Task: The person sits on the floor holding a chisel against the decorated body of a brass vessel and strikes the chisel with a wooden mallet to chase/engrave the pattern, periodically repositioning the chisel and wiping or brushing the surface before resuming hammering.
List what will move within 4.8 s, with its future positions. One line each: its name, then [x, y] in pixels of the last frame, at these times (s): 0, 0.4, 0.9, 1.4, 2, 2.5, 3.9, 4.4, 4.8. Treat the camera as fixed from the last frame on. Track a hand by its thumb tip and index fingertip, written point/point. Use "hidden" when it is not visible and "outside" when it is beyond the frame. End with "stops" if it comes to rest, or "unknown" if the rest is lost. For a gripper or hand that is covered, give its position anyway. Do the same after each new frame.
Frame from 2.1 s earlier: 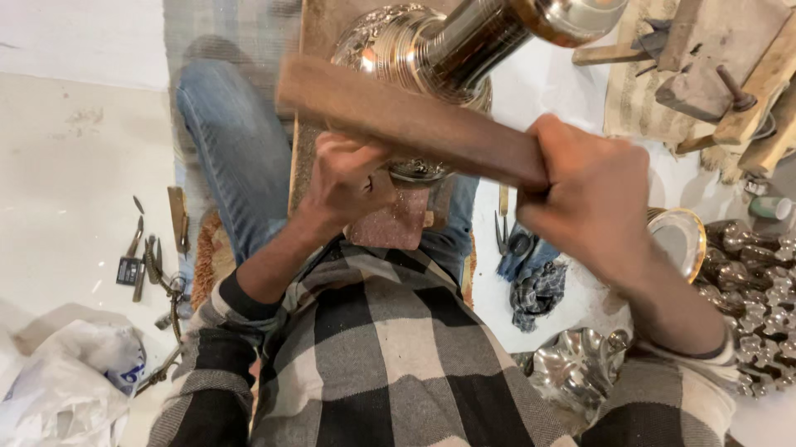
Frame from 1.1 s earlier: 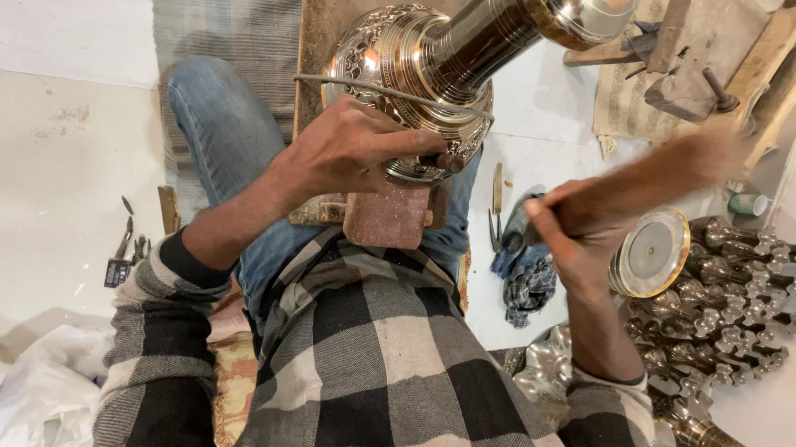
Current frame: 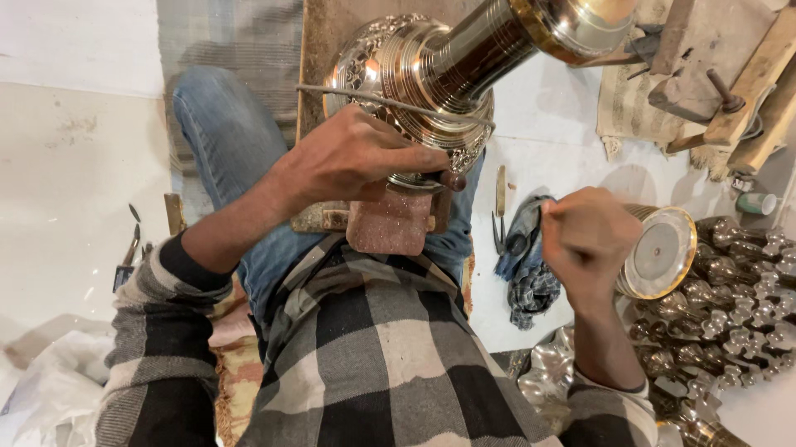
wooden mallet stick: [592, 226] [560, 232] [538, 226] [514, 215] [631, 219] [637, 249] [500, 219] [553, 256] [538, 247]
small metal chisel: [442, 178] [441, 183] [442, 187] [443, 189] [446, 169] [445, 179] [442, 185] [445, 193] [443, 196]
left hand: [413, 160]/[448, 156] [421, 175]/[448, 165] [422, 185]/[447, 170] [400, 154]/[452, 171] [427, 188]/[459, 151] [424, 176]/[459, 160] [410, 160]/[463, 175] [404, 162]/[461, 176] [398, 158]/[458, 179]
right hand: [545, 213]/[555, 211] [533, 211]/[545, 208] [528, 219]/[533, 212] [521, 215]/[530, 213] [526, 206]/[542, 206] [536, 207]/[551, 205] [505, 230]/[513, 225] [506, 227]/[519, 222] [503, 220]/[512, 228]

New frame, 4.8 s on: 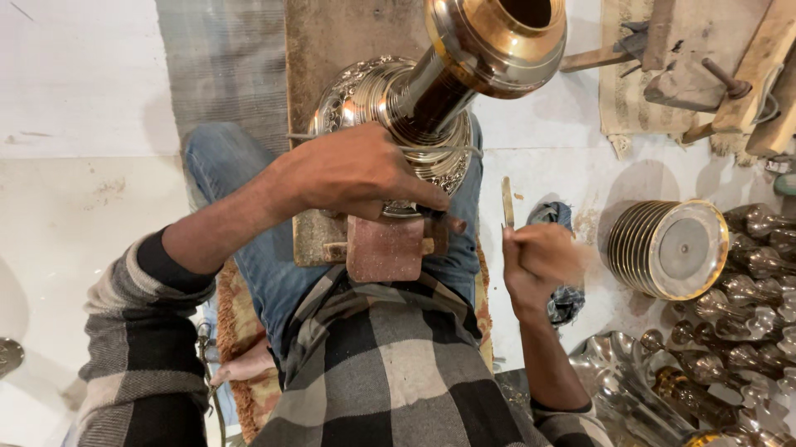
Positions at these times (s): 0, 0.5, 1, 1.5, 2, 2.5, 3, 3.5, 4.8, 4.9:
wooden mallet stick: [550, 257] [531, 264] [503, 240] [534, 259] [552, 282] [477, 211] [500, 148] [431, 153] [452, 184] [460, 181]
small metal chisel: [442, 217] [438, 222] [437, 224] [437, 216] [428, 216] [380, 169] [375, 169] hidden hidden hidden
left hand: [394, 185]/[453, 200] [413, 212]/[448, 209] [413, 216]/[445, 207] [405, 214]/[450, 206] [385, 199]/[431, 198] [374, 178]/[381, 153] [351, 172]/[376, 155] [340, 172]/[368, 160] [347, 182]/[377, 158] [351, 180]/[377, 158]
right hand: [511, 233]/[521, 240] [500, 233]/[509, 241] [487, 239]/[501, 241] [499, 234]/[510, 237] [492, 238]/[502, 243] [454, 241]/[468, 229] [486, 190]/[495, 169] [510, 186]/[512, 164] [512, 212]/[524, 190] [518, 211]/[527, 189]

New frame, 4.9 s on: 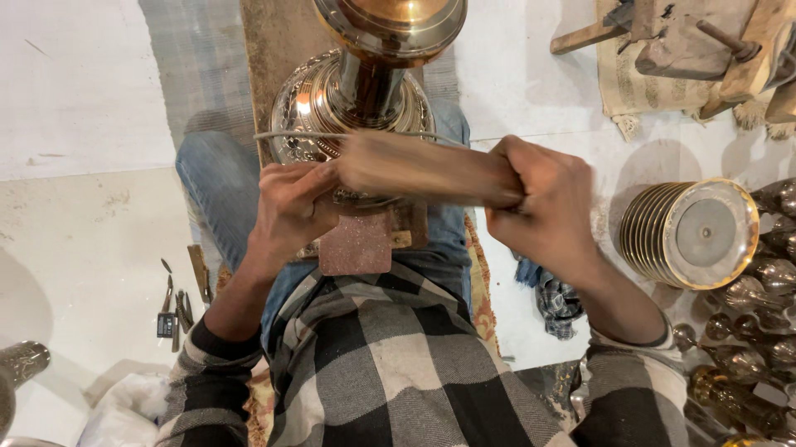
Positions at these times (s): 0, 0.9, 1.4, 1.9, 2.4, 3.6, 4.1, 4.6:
wooden mallet stick: [435, 171] [445, 181] [449, 178] [532, 164] [485, 150] [497, 188] [457, 197] [519, 218]
small metal chisel: hidden hidden hidden [379, 157] [340, 140] [397, 175] [388, 182] [401, 186]
left hand: [333, 179]/[352, 154] [352, 173]/[374, 146] [344, 164]/[383, 149] [331, 180]/[371, 145] [335, 147]/[350, 131] [379, 203]/[398, 163] [382, 218]/[397, 164] [376, 207]/[407, 170]
right hand: [498, 198]/[504, 174] [494, 219]/[499, 199] [483, 207]/[489, 197] [492, 196]/[506, 186] [479, 199]/[491, 199] [494, 214]/[505, 216] [484, 229]/[489, 227] [473, 218]/[479, 215]

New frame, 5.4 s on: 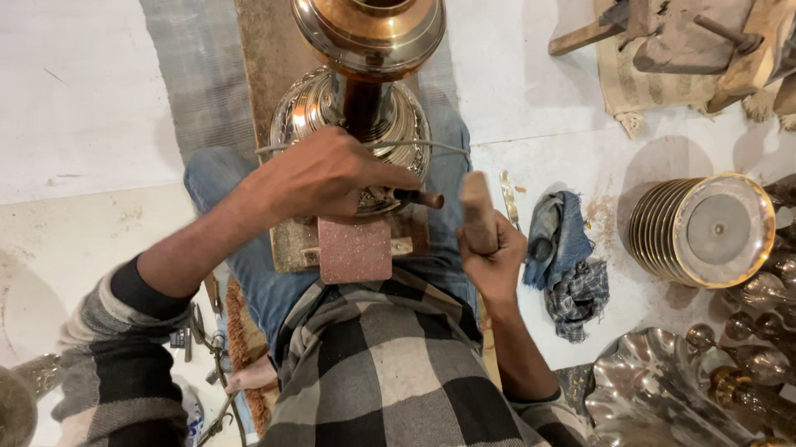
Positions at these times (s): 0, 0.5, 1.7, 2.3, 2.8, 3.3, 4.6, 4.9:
wooden mallet stick: [479, 216] [466, 220] [470, 225] [543, 272] [483, 243] [508, 250] [470, 248] [483, 249]
small metal chisel: [417, 197] [414, 199] [415, 188] [417, 216] [414, 216] [413, 217] [411, 228] [415, 225]
left hand: [382, 200]/[418, 180] [381, 204]/[421, 185] [372, 179]/[421, 178] [375, 195]/[426, 205] [385, 220]/[423, 212] [382, 219]/[421, 210] [366, 191]/[409, 212] [382, 218]/[421, 211]
right hand: [464, 237]/[471, 233] [464, 224]/[469, 231] [441, 241]/[449, 243] [478, 251]/[487, 248] [479, 246]/[485, 249] [469, 232]/[480, 237] [464, 234]/[474, 239] [457, 234]/[468, 241]

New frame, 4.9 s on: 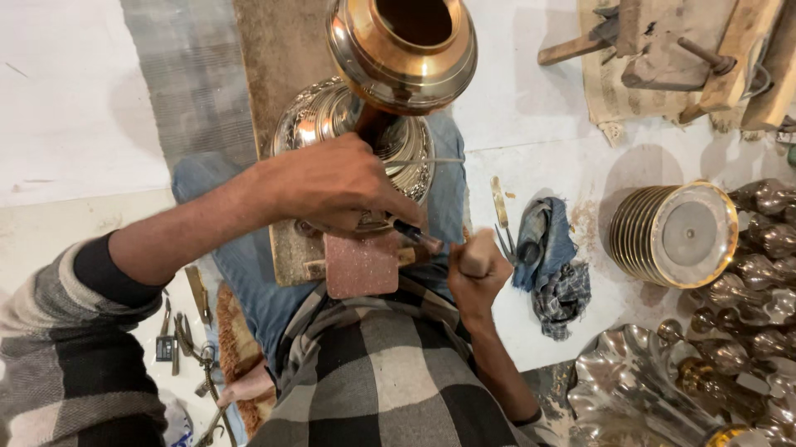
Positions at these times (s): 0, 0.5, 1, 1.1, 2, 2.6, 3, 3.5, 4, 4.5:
wooden mallet stick: [476, 255] [506, 294] [455, 260] [480, 269] [464, 229] [469, 285] [473, 231] [419, 175] [297, 148] [271, 147]
small metal chisel: [415, 235] [412, 236] [401, 234] [400, 234] [367, 195] [390, 237] [369, 178] [333, 200] hidden hidden
left hand: [383, 228]/[421, 220] [377, 229]/[423, 220] [371, 223]/[409, 221] [371, 222]/[409, 222] [318, 184]/[361, 179] [350, 223]/[388, 214] [356, 196]/[374, 167] [324, 202]/[338, 183] [326, 209]/[331, 176] [330, 207]/[341, 188]
right hand: [451, 240]/[462, 247] [455, 237]/[463, 245] [453, 241]/[462, 247] [448, 242]/[458, 248] [422, 249]/[429, 247] [441, 261]/[455, 261] [433, 264]/[441, 258] [446, 249]/[453, 216] [455, 173]/[453, 147] [436, 181]/[441, 154]

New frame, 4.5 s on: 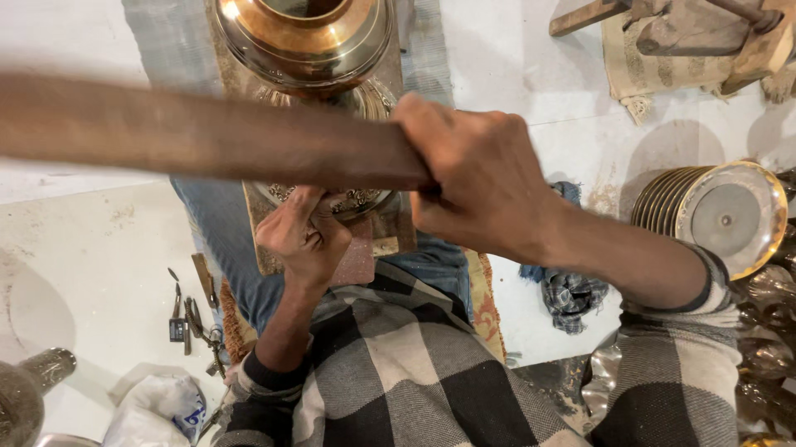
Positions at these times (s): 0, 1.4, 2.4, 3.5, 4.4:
wooden mallet stick: [236, 137] [257, 143] [237, 111] [238, 128] [226, 81]
left hand: [318, 195]/[326, 176] [322, 183]/[318, 167] [318, 190]/[325, 168] [311, 188]/[305, 160] [326, 177]/[323, 146]
right hand: [414, 167]/[416, 138] [411, 156]/[423, 141] [415, 163]/[413, 135] [391, 206]/[373, 156] [423, 172]/[409, 141]

